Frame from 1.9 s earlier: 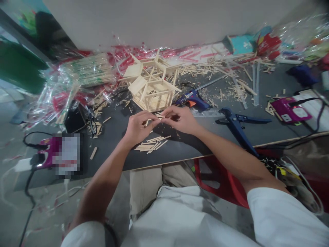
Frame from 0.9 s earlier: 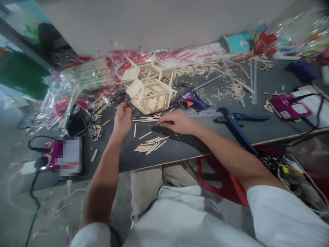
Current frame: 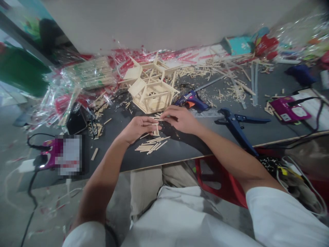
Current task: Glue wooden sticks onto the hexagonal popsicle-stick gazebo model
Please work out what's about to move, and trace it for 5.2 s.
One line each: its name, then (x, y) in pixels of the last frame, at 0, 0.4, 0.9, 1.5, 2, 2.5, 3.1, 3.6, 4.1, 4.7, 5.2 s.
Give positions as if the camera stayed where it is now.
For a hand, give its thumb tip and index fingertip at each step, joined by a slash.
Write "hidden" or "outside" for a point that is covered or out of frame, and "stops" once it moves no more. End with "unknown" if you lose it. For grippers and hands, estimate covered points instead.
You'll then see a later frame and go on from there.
blue hot glue gun: (193, 99) (193, 99) (193, 99) (190, 99) (193, 91) (183, 97) (177, 102) (177, 103) (178, 102) (180, 100) (182, 100)
small wooden stick assembly: (156, 129) (158, 132) (157, 128) (155, 123) (155, 122) (154, 121) (156, 122) (156, 123) stops
left hand: (161, 127)/(158, 124) (164, 130)/(162, 129) (163, 126)/(158, 124) (158, 119)/(152, 118) (157, 119)/(153, 117) (155, 117)/(151, 116) (156, 118)/(153, 117) (157, 119)/(153, 117) (159, 120)/(155, 119) stops
right hand: (162, 119)/(160, 121) (161, 124)/(161, 125) (171, 111)/(171, 110) (186, 108)/(194, 105) (189, 102)/(196, 94) (182, 108)/(188, 104) (178, 111)/(183, 109) (178, 111)/(181, 108) (178, 110)/(182, 107) (179, 109)/(182, 105) (181, 110)/(184, 105)

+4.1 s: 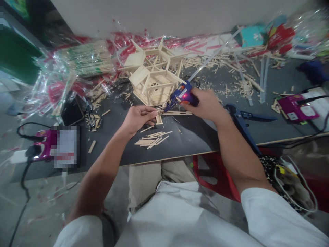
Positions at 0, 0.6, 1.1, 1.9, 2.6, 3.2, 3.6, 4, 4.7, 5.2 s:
blue hot glue gun: (183, 95) (185, 92) (187, 93) (197, 95) stops
small wooden stick assembly: (159, 117) (159, 118) (159, 118) (163, 127) (159, 115) (159, 117) stops
left hand: (161, 113)/(157, 112) (162, 114)/(157, 113) (161, 114)/(158, 113) (167, 124)/(164, 122) (160, 112)/(157, 109) (162, 112)/(157, 111) (162, 113)/(158, 111) stops
right hand: (182, 104)/(186, 101) (183, 102)/(186, 99) (185, 103)/(188, 98) (166, 122)/(165, 119) (170, 112)/(166, 110) (160, 121)/(159, 115) (160, 122)/(158, 114) (160, 123)/(158, 115) (161, 120)/(160, 115) (160, 119)/(160, 111)

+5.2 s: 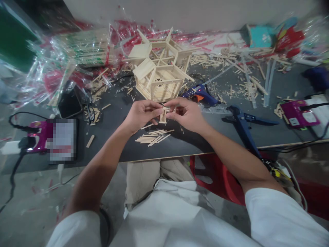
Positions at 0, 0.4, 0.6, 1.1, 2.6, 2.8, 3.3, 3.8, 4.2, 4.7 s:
small wooden stick assembly: (163, 116) (162, 108) (163, 108) (166, 108) (168, 106) (168, 102) (166, 103) (164, 105) (163, 106) (159, 102)
left hand: (167, 112)/(162, 110) (165, 109)/(158, 103) (166, 110)/(157, 105) (165, 115)/(165, 109) (166, 115)/(161, 105) (166, 111)/(160, 107) (169, 113)/(161, 103) (169, 110)/(164, 104) (168, 112)/(164, 105) (163, 107)/(160, 102)
right hand: (164, 116)/(164, 108) (164, 115)/(163, 106) (162, 120)/(164, 109) (168, 111)/(169, 110) (173, 101)/(175, 101) (173, 102)/(177, 100) (172, 103)/(174, 102) (167, 109)/(170, 107) (169, 118)/(170, 111) (196, 98)/(205, 92)

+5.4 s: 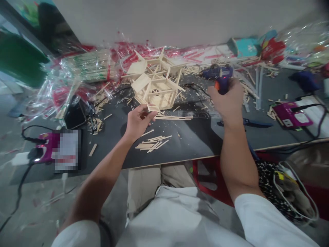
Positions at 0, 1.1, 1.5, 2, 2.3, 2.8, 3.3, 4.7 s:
blue hot glue gun: (220, 75) (201, 86) (197, 89) (193, 90) (192, 91) (221, 75) (205, 87) (204, 94)
small wooden stick assembly: (153, 109) (154, 110) (154, 110) (154, 111) (155, 111) (152, 111) (140, 118) (123, 123)
left hand: (157, 112)/(154, 109) (159, 114)/(155, 111) (159, 114)/(156, 111) (160, 115)/(156, 109) (160, 115)/(156, 109) (156, 115)/(153, 109) (147, 118)/(140, 114) (143, 140)/(145, 139)
right hand: (208, 90)/(214, 85) (191, 98)/(196, 89) (189, 100)/(194, 95) (187, 101)/(190, 95) (185, 101)/(188, 94) (206, 87)/(212, 79) (201, 96)/(206, 93) (180, 110)/(180, 111)

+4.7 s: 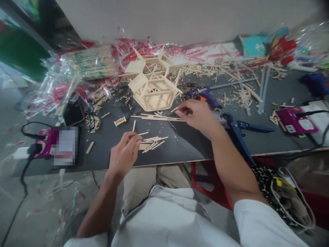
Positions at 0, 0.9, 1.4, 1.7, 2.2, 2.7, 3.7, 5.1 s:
clear plastic ruler: hidden hidden hidden hidden hidden hidden (208, 135) (171, 100)
long thin wooden stick: (166, 120) (166, 120) (166, 120) (166, 120) (166, 120) (169, 127) (165, 133) (165, 133)
left hand: (138, 140)/(141, 139) (139, 145)/(142, 144) (138, 144)/(141, 144) (131, 150)/(132, 156) (133, 144)/(135, 143) (155, 124)/(154, 124) (164, 119)/(165, 119) (154, 108)/(147, 111)
right hand: (178, 111)/(178, 112) (175, 116)/(179, 118) (177, 115)/(179, 116) (180, 113)/(181, 114) (177, 116)/(178, 118) (186, 114)/(185, 111) (184, 122)/(187, 115) (167, 107)/(176, 114)

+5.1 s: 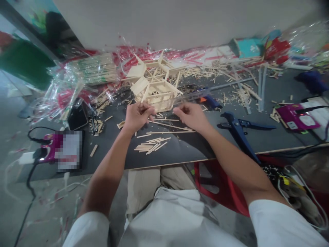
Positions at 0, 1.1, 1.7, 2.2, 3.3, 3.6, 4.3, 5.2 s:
clear plastic ruler: (172, 101) (170, 99) (170, 97) (170, 95) (168, 95) (165, 95) stops
left hand: (156, 110)/(149, 112) (152, 103)/(148, 105) (151, 100)/(148, 105) (150, 98)/(146, 100) stops
right hand: (169, 108)/(177, 115) (170, 102)/(178, 103) (176, 96)/(183, 100) (176, 93)/(183, 99) (175, 93)/(183, 99) (176, 92)/(184, 98) (174, 92)/(183, 98) (178, 94)/(183, 99)

